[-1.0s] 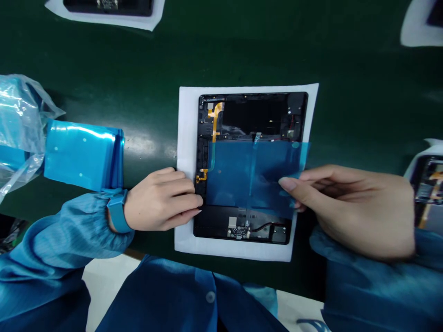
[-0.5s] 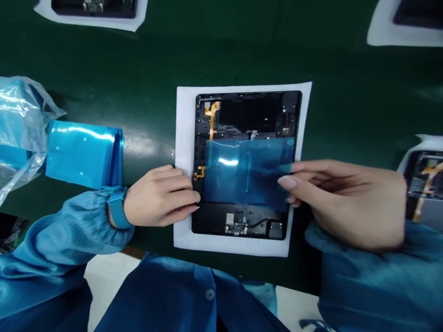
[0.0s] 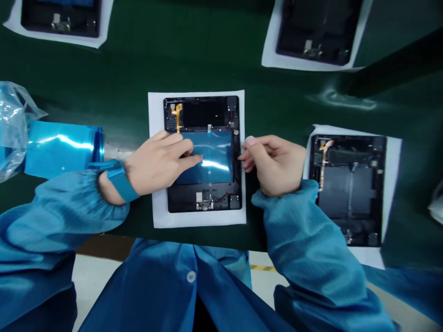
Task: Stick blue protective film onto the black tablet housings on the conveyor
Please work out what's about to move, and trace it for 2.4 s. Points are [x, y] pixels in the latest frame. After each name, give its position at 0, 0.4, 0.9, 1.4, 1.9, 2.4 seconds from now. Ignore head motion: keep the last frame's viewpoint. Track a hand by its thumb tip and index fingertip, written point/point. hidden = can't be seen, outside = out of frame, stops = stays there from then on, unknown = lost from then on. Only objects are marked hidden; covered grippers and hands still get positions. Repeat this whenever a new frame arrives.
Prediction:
left hand: [188, 158]/[200, 155] [202, 157]/[225, 153] [175, 197]/[172, 131] unknown
right hand: [246, 137]/[244, 148] [242, 140]/[240, 148] [179, 163]/[180, 135] [190, 174]/[196, 143] [208, 183]/[208, 153] [232, 206]/[227, 177]

